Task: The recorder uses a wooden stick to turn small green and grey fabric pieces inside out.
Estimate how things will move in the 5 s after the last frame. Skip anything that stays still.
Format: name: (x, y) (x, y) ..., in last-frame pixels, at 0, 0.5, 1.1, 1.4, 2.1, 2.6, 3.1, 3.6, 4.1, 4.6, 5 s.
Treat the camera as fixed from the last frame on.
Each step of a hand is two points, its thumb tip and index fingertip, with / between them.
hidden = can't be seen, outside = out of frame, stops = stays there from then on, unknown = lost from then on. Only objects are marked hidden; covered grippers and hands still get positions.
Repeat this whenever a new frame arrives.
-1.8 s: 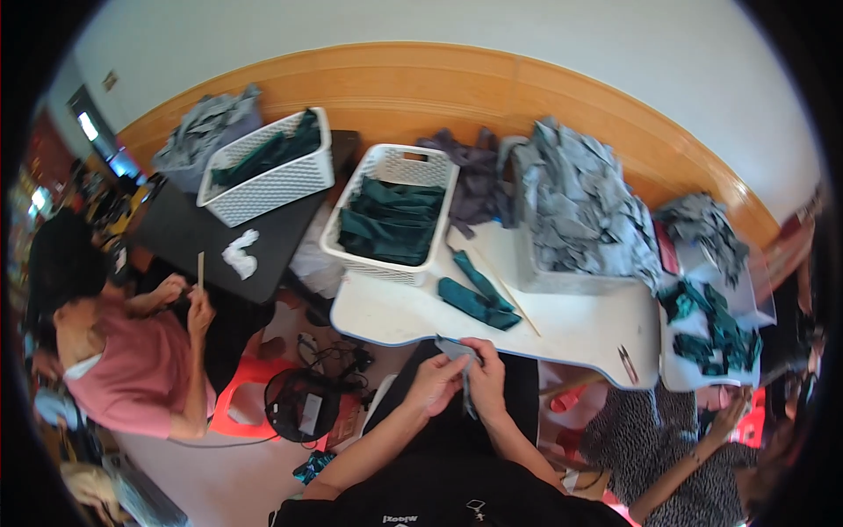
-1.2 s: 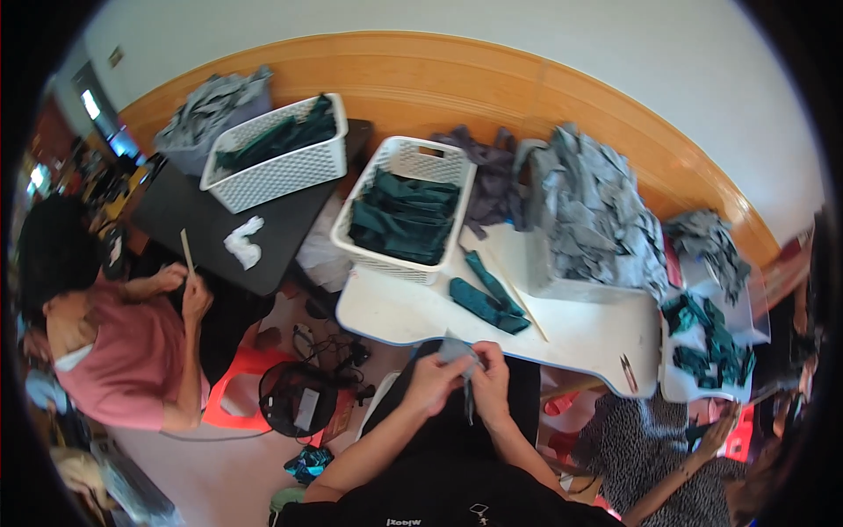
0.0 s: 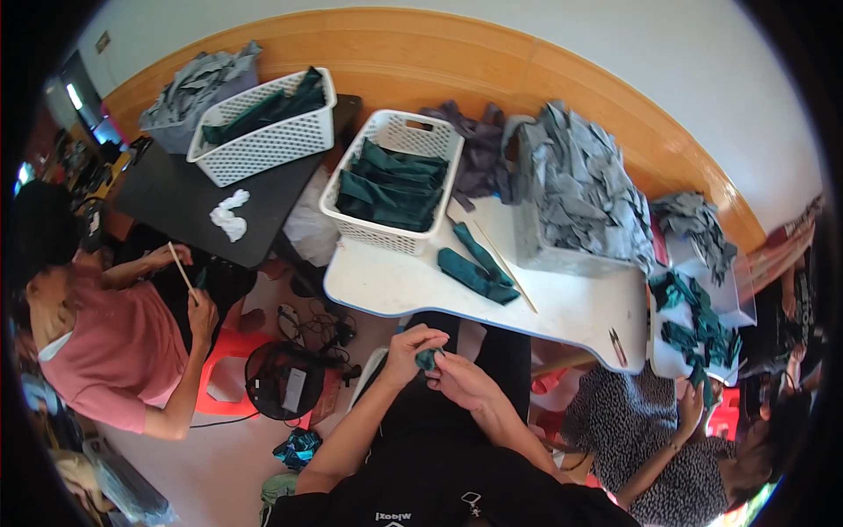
green and grey fabric piece: (427, 358) (411, 321) (482, 326) (471, 322) (457, 300) (445, 317) (452, 317) (461, 320) (465, 318) (443, 334) (448, 364)
left hand: (438, 356)/(441, 349) (396, 328)/(394, 318) (441, 344)/(448, 321) (447, 338)/(449, 327) (437, 326)/(439, 323) (448, 342)/(450, 339) (455, 341)/(458, 339) (456, 331)/(463, 337) (457, 333)/(452, 328) (434, 314)/(426, 317) (468, 345)/(461, 343)
right hand: (436, 363)/(428, 367) (478, 348)/(459, 333) (492, 324)/(482, 307) (496, 304)/(485, 293) (451, 331)/(459, 316) (454, 339)/(454, 328) (452, 341)/(454, 328) (461, 339)/(460, 325) (461, 336)/(461, 324) (439, 351)/(442, 339) (449, 375)/(444, 384)

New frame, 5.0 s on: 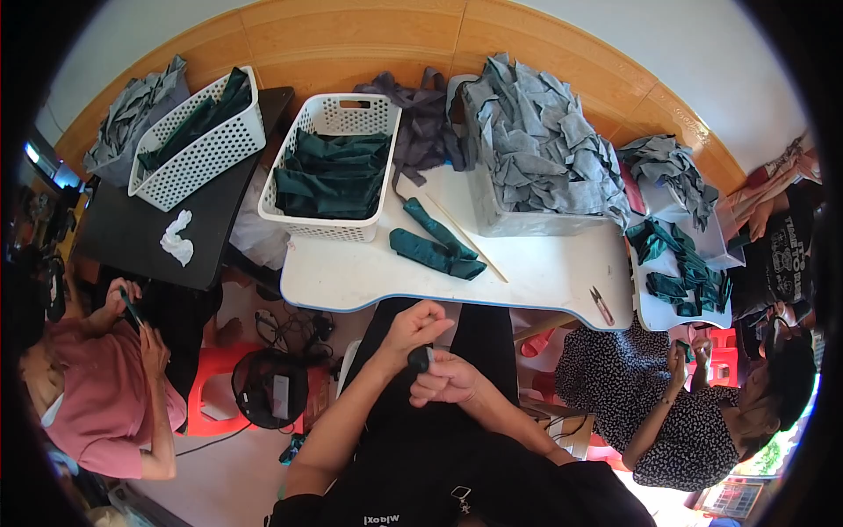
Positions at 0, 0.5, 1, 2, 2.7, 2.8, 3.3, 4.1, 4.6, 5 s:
green and grey fabric piece: (420, 358) (405, 316) (401, 307) (373, 295) (370, 294) (373, 291) (375, 285) (388, 309) (383, 314) (380, 305)
wooden stick: (468, 238) (468, 238) (468, 238) (479, 250) (495, 321) (449, 316) (425, 321) (417, 338) (406, 346) (402, 336)
left hand: (440, 334)/(433, 333) (383, 323)/(382, 310) (353, 301)/(353, 287) (353, 291)/(365, 284) (350, 289)/(363, 285) (352, 288)/(365, 282) (366, 295)/(376, 287) (377, 304)/(378, 287) (362, 302)/(380, 292) (366, 308)/(375, 294)
right hand: (422, 371)/(418, 382) (470, 322)/(419, 333) (433, 331)/(434, 344) (511, 301)/(509, 292) (509, 354)/(496, 337) (486, 362)/(472, 342) (471, 367)/(458, 348) (440, 373)/(425, 369) (420, 381)/(407, 385) (414, 373)/(401, 376)

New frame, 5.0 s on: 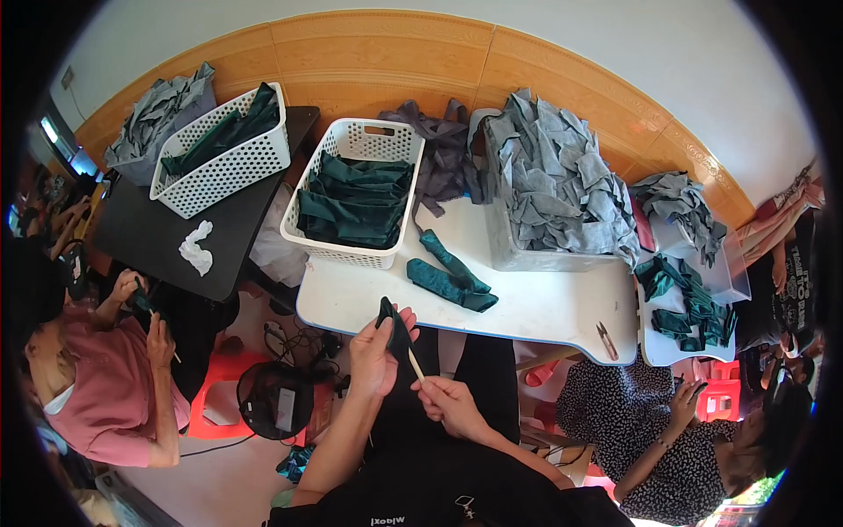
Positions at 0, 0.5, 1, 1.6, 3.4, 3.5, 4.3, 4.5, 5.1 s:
green and grey fabric piece: (395, 332) (392, 336) (376, 336) (377, 342) (323, 343) (324, 342) (338, 345) (345, 348) (351, 345)
wooden stick: (414, 362) (423, 352) (402, 358) (400, 369) (360, 353) (359, 353) (368, 365) (370, 373) (377, 366)
left hand: (381, 334)/(391, 321) (374, 329)/(382, 324) (356, 323)/(368, 316) (365, 331)/(374, 323) (305, 330)/(311, 319) (305, 331)/(311, 320) (316, 326)/(328, 322) (326, 328)/(337, 322) (336, 335)/(344, 324)
right hand: (423, 397)/(410, 400) (439, 382)/(437, 374) (416, 394)/(402, 395) (413, 403)/(399, 410) (378, 388)/(369, 387) (379, 388)/(372, 383) (384, 402)/(370, 406) (384, 405)/(371, 414) (389, 403)/(377, 406)

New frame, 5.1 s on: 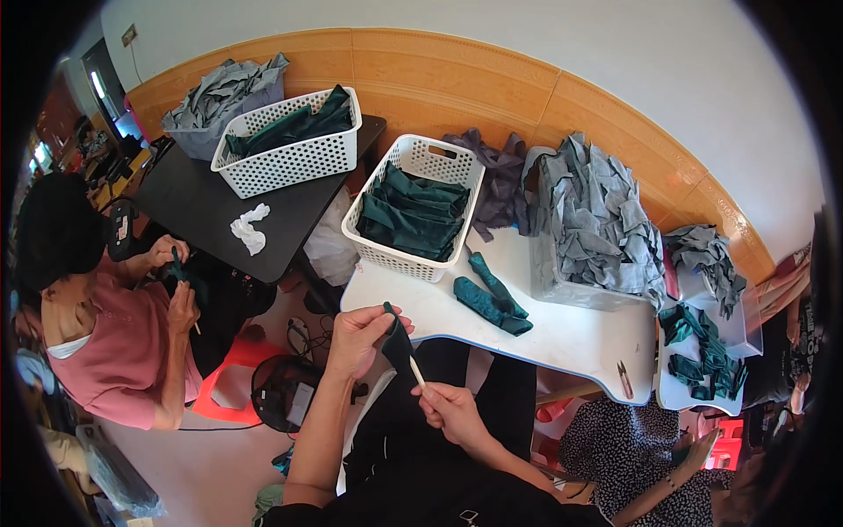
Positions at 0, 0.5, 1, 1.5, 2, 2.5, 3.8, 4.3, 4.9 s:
green and grey fabric piece: (396, 343) (399, 340) (405, 306) (391, 335) (389, 341) (397, 331) (390, 345) (375, 339) (342, 344)
wooden stick: (415, 368) (419, 361) (430, 348) (415, 355) (408, 359) (414, 356) (410, 367) (398, 360) (378, 370)
left hand: (384, 331)/(393, 322) (381, 324)/(390, 318) (408, 341)/(413, 326) (352, 343)/(348, 317) (367, 320)/(378, 315) (371, 316)/(378, 308) (377, 322)/(389, 316) (346, 316)/(361, 314) (313, 330)/(325, 326)
right hand: (421, 404)/(409, 405) (427, 393)/(418, 389) (437, 381)/(426, 383) (424, 384)/(411, 383) (418, 394)/(405, 396) (425, 398)/(410, 398) (422, 399)/(408, 404) (411, 392)/(401, 403) (396, 395)/(389, 404)

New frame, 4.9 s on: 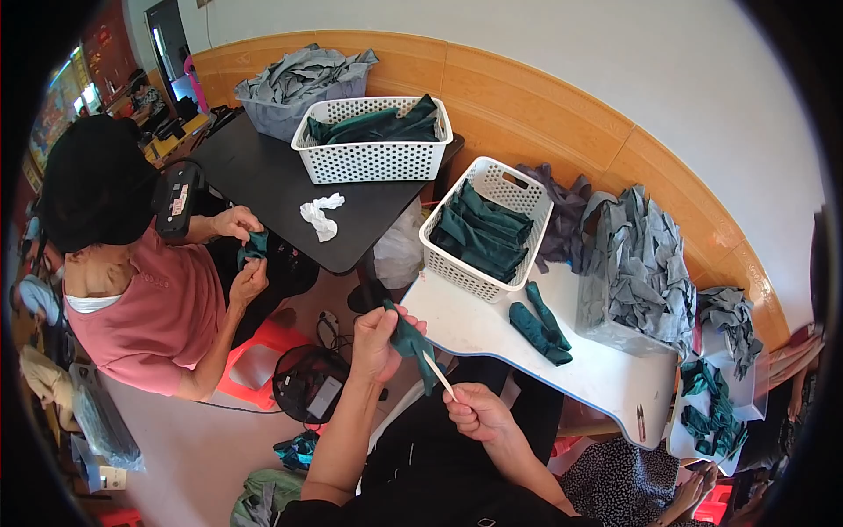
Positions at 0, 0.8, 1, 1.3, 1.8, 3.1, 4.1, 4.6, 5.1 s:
green and grey fabric piece: (410, 341) (387, 335) (385, 342) (380, 329) (393, 334) (447, 326) (425, 326) (517, 252) (517, 252)
wooden stick: (436, 372) (410, 357) (409, 364) (402, 355) (408, 362) (500, 322) (498, 288) (595, 259) (559, 299)
left hand: (384, 322)/(396, 321) (357, 310)/(366, 312) (357, 318)/(366, 320) (356, 317)/(366, 312) (370, 316)/(379, 315) (422, 315)/(423, 307) (385, 328)/(388, 324) (429, 261)/(432, 260) (504, 387)/(507, 386)
right hand: (449, 398)/(440, 406) (427, 395)/(420, 391) (429, 395)/(418, 399) (417, 392)/(406, 398) (420, 400)/(408, 404) (475, 373)/(474, 365) (467, 339)/(467, 340) (565, 308)/(562, 299) (554, 345)/(562, 339)

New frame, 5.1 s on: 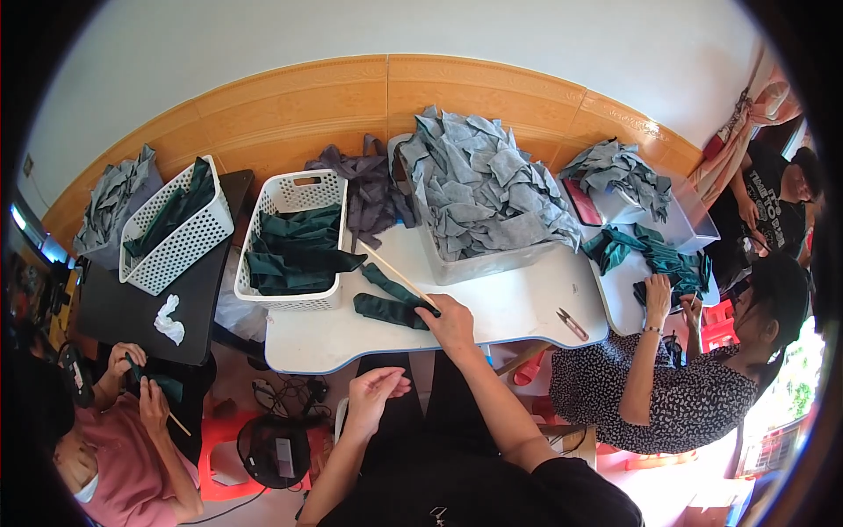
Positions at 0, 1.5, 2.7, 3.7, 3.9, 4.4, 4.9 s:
wooden stick: (398, 275) (398, 374) (391, 378) (357, 390) (359, 387) (335, 384) (324, 408)
dark green fabric strip: (395, 287) (345, 350) (361, 357) (327, 368) (332, 368) (305, 369) (299, 384)
left hand: (390, 388)/(396, 384) (328, 336)/(340, 324) (334, 359)/(343, 348) (309, 366)/(315, 360) (314, 366)/(320, 360) (273, 367)/(283, 361) (275, 383)/(283, 376)
right hand: (418, 321)/(425, 309) (441, 407)/(433, 395) (409, 411)/(398, 407) (383, 420)/(369, 421) (379, 419)/(366, 418) (360, 412)/(352, 401) (346, 429)/(334, 433)

